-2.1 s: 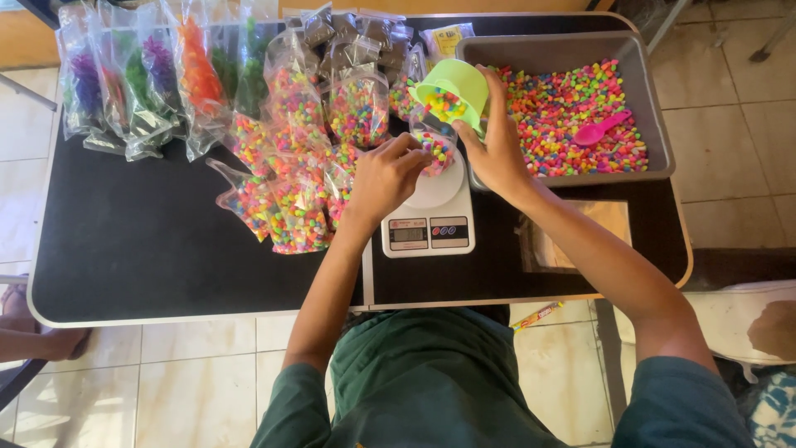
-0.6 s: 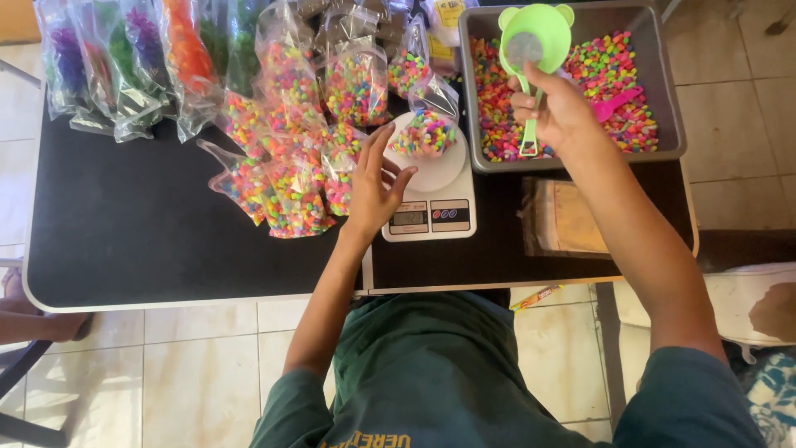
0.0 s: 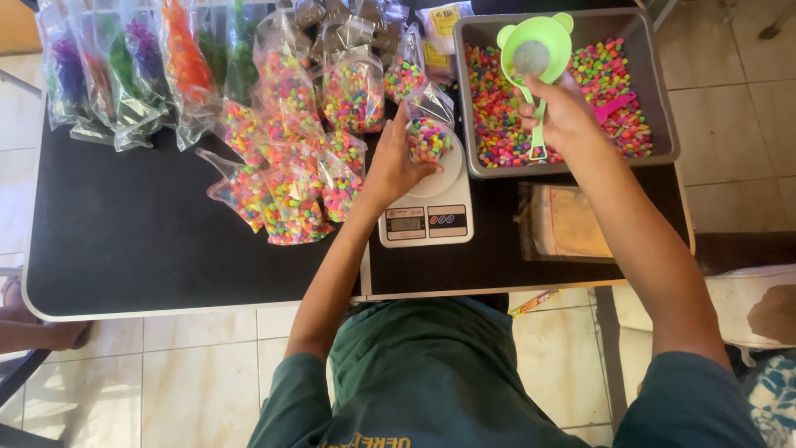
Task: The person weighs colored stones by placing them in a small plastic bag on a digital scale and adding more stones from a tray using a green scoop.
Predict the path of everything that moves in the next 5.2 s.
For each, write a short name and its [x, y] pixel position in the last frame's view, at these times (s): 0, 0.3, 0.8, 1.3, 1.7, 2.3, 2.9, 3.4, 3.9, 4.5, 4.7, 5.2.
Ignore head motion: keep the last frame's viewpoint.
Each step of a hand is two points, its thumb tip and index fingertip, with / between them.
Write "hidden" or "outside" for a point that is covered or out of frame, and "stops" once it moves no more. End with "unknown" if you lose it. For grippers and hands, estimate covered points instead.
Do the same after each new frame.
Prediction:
green plastic scoop: [535, 55] [529, 67] [521, 79] stops
left hand: [440, 168]/[404, 100] [436, 170]/[399, 101] [439, 166]/[407, 105] [433, 163]/[404, 98] [431, 163]/[400, 98] [437, 168]/[402, 99] [404, 181]/[357, 124] [402, 180]/[366, 129] [401, 178]/[367, 131] [400, 182]/[370, 134] [400, 183]/[369, 136] [392, 185]/[360, 139]
right hand: [523, 78]/[527, 67] [541, 99]/[560, 42] [445, 124]/[433, 126] [430, 155]/[420, 140] [428, 163]/[419, 146] [425, 159]/[414, 147] [435, 138]/[419, 126] [436, 135]/[422, 126] [447, 122]/[426, 119] [484, 100]/[470, 78] [517, 108]/[501, 91] [505, 96]/[500, 67]

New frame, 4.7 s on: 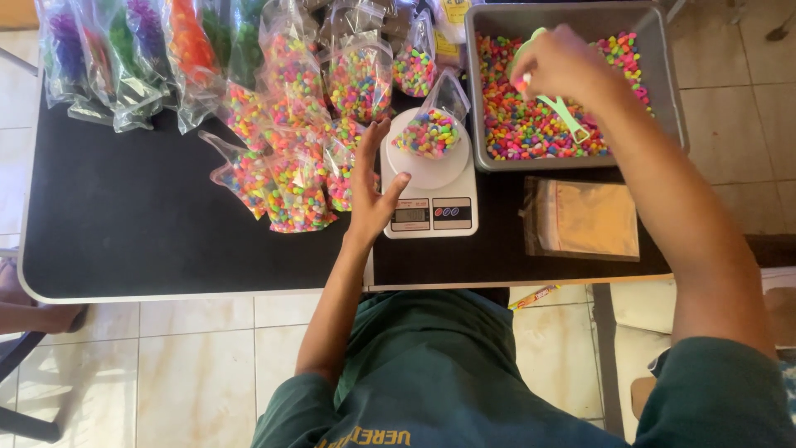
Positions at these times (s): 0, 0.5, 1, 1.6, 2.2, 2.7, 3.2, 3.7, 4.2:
clear bag of colored stones: [432, 128] [432, 128] [432, 128] [433, 117] [438, 138] [442, 146] [433, 156] [188, 163] [177, 139]
left hand: [406, 173]/[376, 124] [398, 175]/[367, 126] [432, 169]/[391, 105] [447, 146]/[404, 69] [431, 149]/[418, 116] [443, 171]/[426, 147] [441, 208]/[414, 136] [225, 158]/[181, 165] [197, 142]/[184, 145]
right hand: [526, 101]/[511, 83] [514, 88]/[510, 58] [501, 106]/[498, 65] [448, 152]/[491, 83] [445, 152]/[456, 119] [453, 144]/[465, 121] [465, 163]/[460, 146] [486, 160]/[470, 144] [484, 199]/[478, 191]

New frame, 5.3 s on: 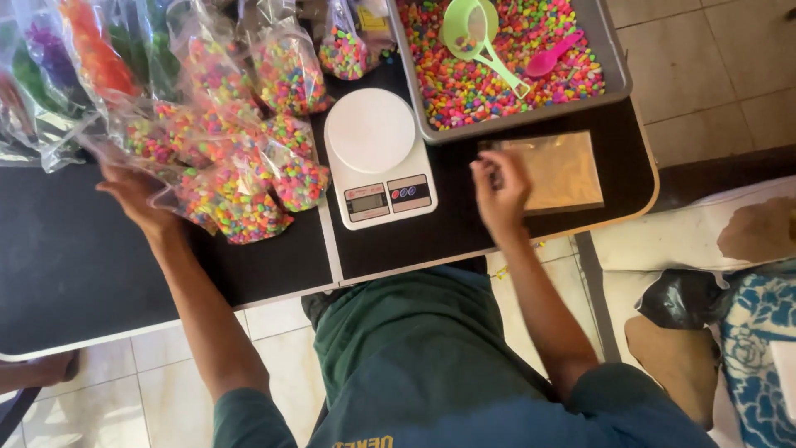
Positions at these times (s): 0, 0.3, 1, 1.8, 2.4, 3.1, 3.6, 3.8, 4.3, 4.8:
left hand: [99, 190]/[95, 136] [122, 255]/[127, 225] [489, 208]/[518, 190] [500, 191]/[496, 201] [493, 191]/[494, 197] [494, 194]/[500, 194] [503, 184]/[505, 186] [499, 186]/[503, 188] [498, 187]/[501, 190] [501, 191]/[498, 196]
right hand: [476, 161]/[480, 158] [506, 193]/[527, 166] [546, 171]/[539, 162] [542, 170]/[545, 155] [506, 187]/[521, 161] [527, 175]/[524, 168] [515, 179]/[518, 169] [519, 178]/[521, 168] [516, 191]/[516, 169] [515, 192]/[514, 167]

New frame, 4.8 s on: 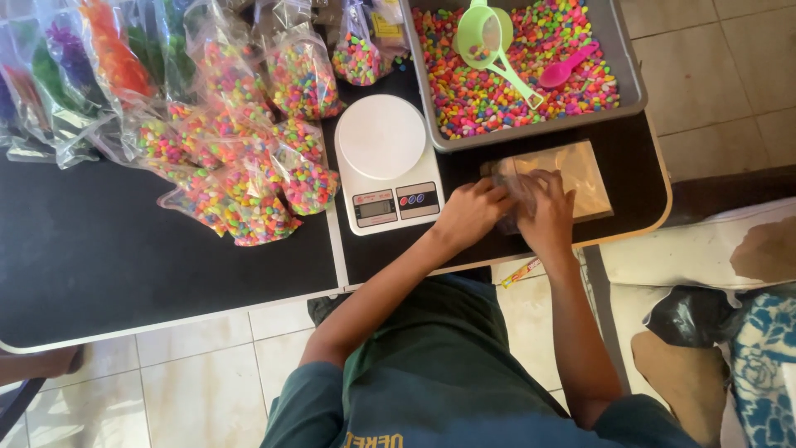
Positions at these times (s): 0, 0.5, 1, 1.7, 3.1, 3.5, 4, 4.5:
small clear plastic bag: [529, 185] [489, 195] [464, 193] [436, 190] [381, 161] [389, 140] [377, 93] [390, 121]
small clear plastic bag: hidden hidden [505, 198] [537, 186] stops
left hand: [505, 204]/[502, 209] [457, 172]/[461, 171] [433, 160]/[437, 167] [412, 168]/[412, 175] [360, 138]/[363, 156] [363, 108]/[367, 127] [359, 111]/[360, 124] [397, 146]/[384, 154]
right hand: [520, 204]/[519, 180] [513, 204]/[518, 180] [489, 200]/[489, 186] [545, 190]/[555, 192] [393, 147]/[379, 127] [383, 122]/[380, 104] [409, 63]/[409, 45] [394, 113]/[387, 103]

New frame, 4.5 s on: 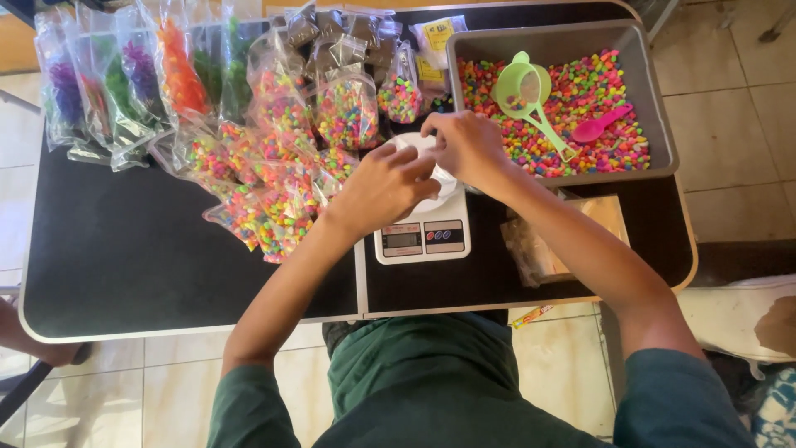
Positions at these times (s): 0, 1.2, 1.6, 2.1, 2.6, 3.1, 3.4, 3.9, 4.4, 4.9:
green plastic scoop: [522, 92] [522, 92] [522, 92] [522, 92] [523, 90] [545, 78] [599, 71] [539, 78] [535, 133] [505, 105]
small clear plastic bag: [430, 159] [422, 150] [435, 167] [432, 157] [426, 141] [426, 148] [424, 150] [424, 150] [424, 150] [433, 155]
left hand: [438, 185]/[423, 191] [440, 190]/[420, 114] [443, 226]/[456, 135] [448, 201]/[457, 131] [448, 173]/[432, 101] [446, 174]/[430, 108] [443, 180]/[431, 131] [446, 182]/[430, 121] [452, 183]/[421, 96] [463, 189]/[433, 103]
right hand: [433, 151]/[427, 141] [443, 143]/[430, 145] [431, 188]/[437, 190] [459, 223]/[426, 180] [517, 104]/[542, 78] [574, 99]/[576, 78] [603, 94]/[638, 68] [540, 108]/[567, 64] [544, 168]/[560, 117] [503, 141]/[531, 99]

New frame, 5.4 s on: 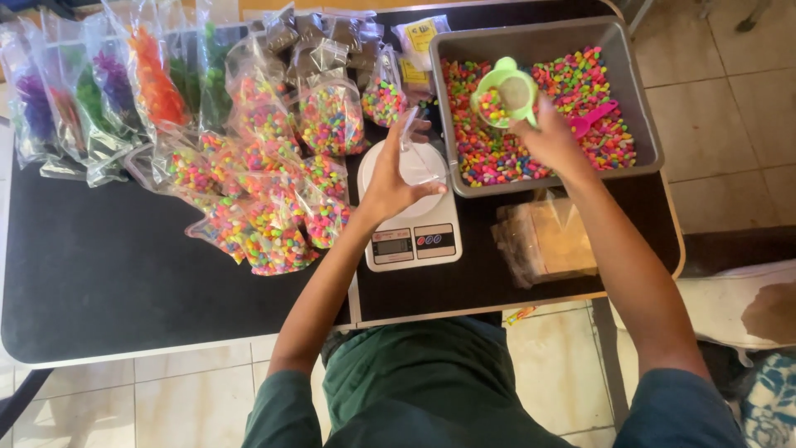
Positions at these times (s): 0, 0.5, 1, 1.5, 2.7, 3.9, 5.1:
green plastic scoop: [506, 97] [496, 85] [436, 102] [423, 106] [412, 118] [538, 86] [538, 86]
small clear plastic bag: [418, 157] [417, 152] [409, 149] [408, 150] [410, 161] [401, 164] [402, 180]
left hand: [451, 189]/[416, 106] [453, 178]/[403, 100] [448, 162]/[379, 104] [445, 156]/[379, 109] [434, 155]/[384, 114] [420, 150]/[399, 116] [385, 192]/[392, 161]
right hand: [507, 121]/[518, 90] [497, 120]/[496, 107] [449, 143]/[470, 82] [438, 145]/[460, 86] [438, 154]/[450, 102] [416, 199]/[411, 153] [411, 177]/[412, 175]

